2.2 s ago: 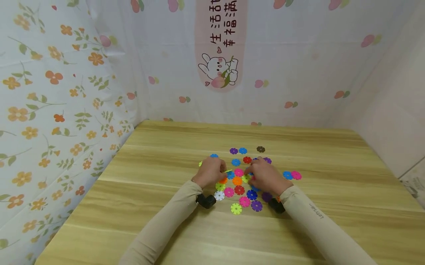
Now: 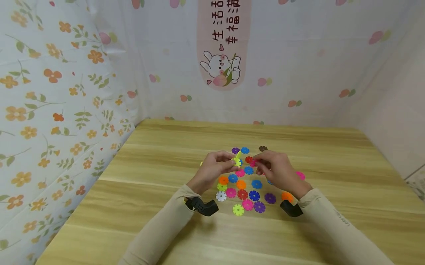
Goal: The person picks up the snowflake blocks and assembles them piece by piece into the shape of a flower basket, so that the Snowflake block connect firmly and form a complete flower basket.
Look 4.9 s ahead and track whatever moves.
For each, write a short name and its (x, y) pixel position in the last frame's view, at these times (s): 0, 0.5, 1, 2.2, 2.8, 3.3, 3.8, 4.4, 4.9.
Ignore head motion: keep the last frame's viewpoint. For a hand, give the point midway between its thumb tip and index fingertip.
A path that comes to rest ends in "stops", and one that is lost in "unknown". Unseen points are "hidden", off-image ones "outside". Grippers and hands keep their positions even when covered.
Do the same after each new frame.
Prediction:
yellow-green snowflake block: (237, 162) (241, 168) (233, 161) (242, 172) (232, 163) (232, 163) (236, 167) (240, 166) (244, 169)
yellow-green snowflake block: (238, 155) (241, 159) (229, 155) (237, 162) (222, 161) (221, 161) (225, 164) (228, 164) (233, 165)
pink snowflake block: (253, 163) (246, 162) (236, 155) (245, 161) (226, 158) (225, 156) (231, 159) (233, 162) hidden
light blue snowflake block: (257, 184) (257, 184) (257, 184) (250, 167) (232, 156) (231, 155) hidden hidden hidden
purple snowflake block: (260, 208) (260, 208) (260, 208) (260, 208) (260, 208) (260, 208) (260, 208) (280, 196) (261, 160)
left hand: (238, 160) (242, 165) (233, 157) (245, 166) (232, 165) (236, 160) (242, 164) (245, 163) (249, 162)

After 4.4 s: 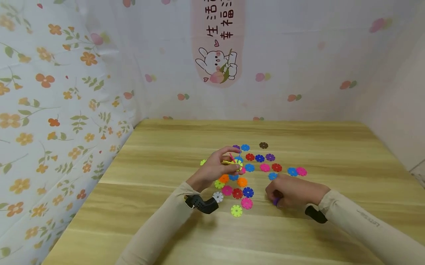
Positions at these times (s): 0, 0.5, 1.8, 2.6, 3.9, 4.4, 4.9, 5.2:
pink snowflake block: (232, 160) hidden (236, 160) (227, 154) hidden (230, 158) stops
light blue snowflake block: hidden hidden (243, 157) (233, 152) (229, 150) (235, 155) (240, 157) (239, 157)
purple snowflake block: (276, 200) (258, 166) (250, 159) (239, 154) (234, 150) (241, 154) (246, 159) (246, 158)
pink snowflake block: (247, 203) (247, 203) (247, 203) (247, 203) (249, 191) (247, 157) (249, 163) (247, 163)
left hand: (244, 161) (249, 161) (248, 160) (239, 154) (236, 154) (243, 156) (249, 160) (248, 160)
right hand: (276, 203) (256, 162) (254, 161) (246, 189) (249, 194) (250, 160) (252, 166) (251, 168)

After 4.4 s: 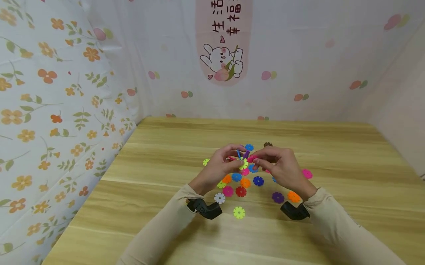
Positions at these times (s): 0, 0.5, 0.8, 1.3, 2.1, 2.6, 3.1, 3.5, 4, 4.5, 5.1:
yellow-green snowflake block: (244, 164) (246, 168) (245, 168) (245, 168) (237, 162) (235, 158) (243, 161) (243, 161) (238, 161) (246, 163) (253, 167)
yellow-green snowflake block: hidden hidden hidden hidden (228, 166) (230, 164) (236, 167) (235, 167) (237, 168) (249, 171) (253, 175)
pink snowflake block: (234, 158) (238, 161) (237, 160) (236, 159) hidden hidden hidden hidden hidden (241, 173) (245, 176)
light blue snowflake block: (239, 155) (245, 158) (243, 158) (243, 156) (231, 153) (223, 152) (231, 155) (232, 154) hidden hidden hidden
purple snowflake block: (246, 155) (251, 160) (250, 160) (251, 158) (238, 152) (231, 149) (230, 151) (229, 151) (228, 153) hidden hidden
pink snowflake block: (253, 158) (254, 165) (253, 165) (254, 164) (243, 157) (238, 149) (246, 153) (247, 153) (234, 150) (238, 157) (244, 158)
dark blue snowflake block: (258, 181) (258, 181) (258, 181) (258, 181) (258, 181) (257, 180) (252, 155) (249, 159) (242, 152) (253, 150) (255, 151)
light blue snowflake block: (275, 180) (275, 180) (275, 180) (275, 180) (275, 180) (275, 180) (275, 180) (275, 180) (275, 180) (267, 170) (259, 161)
left hand: (248, 156) (254, 161) (253, 161) (254, 160) (240, 158) (234, 157) (242, 158) (243, 157) (237, 161) (250, 160) (255, 161)
right hand: (255, 161) (257, 167) (256, 169) (257, 170) (257, 169) (261, 183) (257, 159) (254, 162) (275, 175) (277, 178) (263, 161)

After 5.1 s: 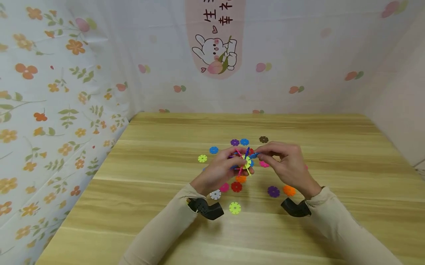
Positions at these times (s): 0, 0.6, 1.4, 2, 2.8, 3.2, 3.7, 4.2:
yellow-green snowflake block: (248, 162) (244, 166) (238, 159) (247, 165) (237, 165) (239, 165) (242, 169) (247, 169)
yellow-green snowflake block: (248, 171) (244, 176) (244, 163) (254, 171) (245, 167) (245, 166) (247, 160) (249, 158)
pink snowflake block: (240, 172) (236, 175) (240, 167) (247, 176) (241, 173) (239, 172) (251, 168) (255, 165)
light blue snowflake block: hidden hidden (231, 170) (237, 174) (233, 175) (232, 174) (247, 176) (253, 174)
pink snowflake block: (239, 154) (235, 157) (235, 158) (235, 159) hidden hidden hidden (237, 177)
dark blue snowflake block: (248, 152) (245, 157) (232, 150) (241, 154) (234, 156) (230, 157) hidden hidden
light blue snowflake block: (254, 156) (249, 164) (238, 151) (249, 156) (241, 154) (238, 154) (231, 160) (235, 160)
purple snowflake block: (274, 191) (274, 191) (273, 189) (254, 161) (241, 159) (244, 158) (238, 157) (242, 157)
orange snowflake block: (289, 191) (289, 191) (289, 191) (289, 191) (289, 191) (286, 187) (279, 184) (266, 162)
left hand: (250, 157) (247, 160) (237, 155) (249, 157) (238, 163) (241, 158) (242, 164) (250, 157)
right hand: (259, 156) (254, 164) (273, 195) (260, 163) (276, 176) (288, 188) (280, 189) (267, 163)

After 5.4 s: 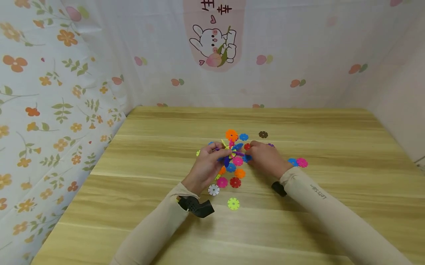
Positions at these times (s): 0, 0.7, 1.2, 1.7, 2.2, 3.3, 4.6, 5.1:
yellow-green snowflake block: (224, 145) (225, 148) (227, 146) (214, 143) (211, 148) hidden hidden hidden
pink snowflake block: (238, 160) (237, 165) (239, 165) (234, 156) (230, 155) hidden hidden hidden
orange snowflake block: (232, 135) (231, 139) (238, 144) (220, 134) (214, 137) (217, 147) (210, 153) (217, 161)
light blue snowflake block: (247, 158) (255, 139) (247, 150) (232, 137) (225, 136) (229, 143) (215, 143) (225, 150)
orange snowflake block: (240, 173) (240, 173) (240, 173) (240, 173) (240, 170) (239, 149) (225, 139) (238, 148)
red snowflake block: (235, 183) (235, 183) (235, 183) (235, 183) (235, 183) (235, 183) (243, 153) (253, 149)
left hand: (228, 150) (233, 148) (239, 151) (228, 145) (225, 140) (231, 151) (232, 148) (240, 152)
right hand: (250, 161) (253, 142) (250, 153) (245, 157) (243, 169) (243, 149) (242, 160) (254, 151)

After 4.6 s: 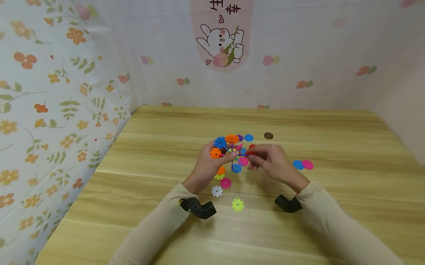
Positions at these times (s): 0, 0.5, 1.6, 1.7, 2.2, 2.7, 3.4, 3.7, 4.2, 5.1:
yellow-green snowflake block: (234, 153) (235, 156) (228, 152) (225, 151) (224, 155) hidden hidden hidden (218, 157) (232, 158)
yellow-green snowflake block: hidden hidden (223, 158) (221, 158) (222, 165) hidden hidden hidden hidden (238, 170)
light blue snowflake block: hidden hidden (240, 155) (234, 154) (234, 154) (243, 159) (236, 157) (233, 156) (228, 155) hidden
purple snowflake block: hidden hidden hidden hidden (232, 160) (237, 164) (244, 170) (237, 167) (227, 162) hidden
orange snowflake block: (216, 153) (224, 161) (211, 147) (212, 152) (213, 165) hidden hidden hidden (209, 169) (229, 178)
light blue snowflake block: (220, 144) (231, 150) (216, 140) (212, 139) (205, 149) (217, 158) (225, 160) (218, 152) (205, 159) hidden
orange snowflake block: (232, 139) (245, 149) (227, 135) (222, 136) (212, 142) (224, 149) (232, 150) (225, 143) (207, 144) (214, 157)
red snowflake block: (250, 154) (260, 150) (237, 136) (230, 135) (221, 137) (236, 143) (242, 144) (235, 139) (215, 141) (218, 148)
yellow-green snowflake block: (238, 205) (238, 205) (238, 205) (238, 205) (240, 189) (256, 146) (250, 148) (245, 145) (228, 142) (233, 143)
light blue snowflake block: (236, 169) (236, 169) (236, 169) (236, 169) (236, 169) (236, 169) (236, 169) (236, 169) (237, 164) (244, 152)
left hand: (238, 148) (247, 153) (232, 144) (226, 140) (227, 145) (238, 149) (245, 150) (236, 145) (217, 148) (236, 152)
right hand: (248, 161) (261, 152) (246, 174) (242, 190) (242, 193) (258, 153) (255, 154) (250, 149) (238, 168) (248, 150)

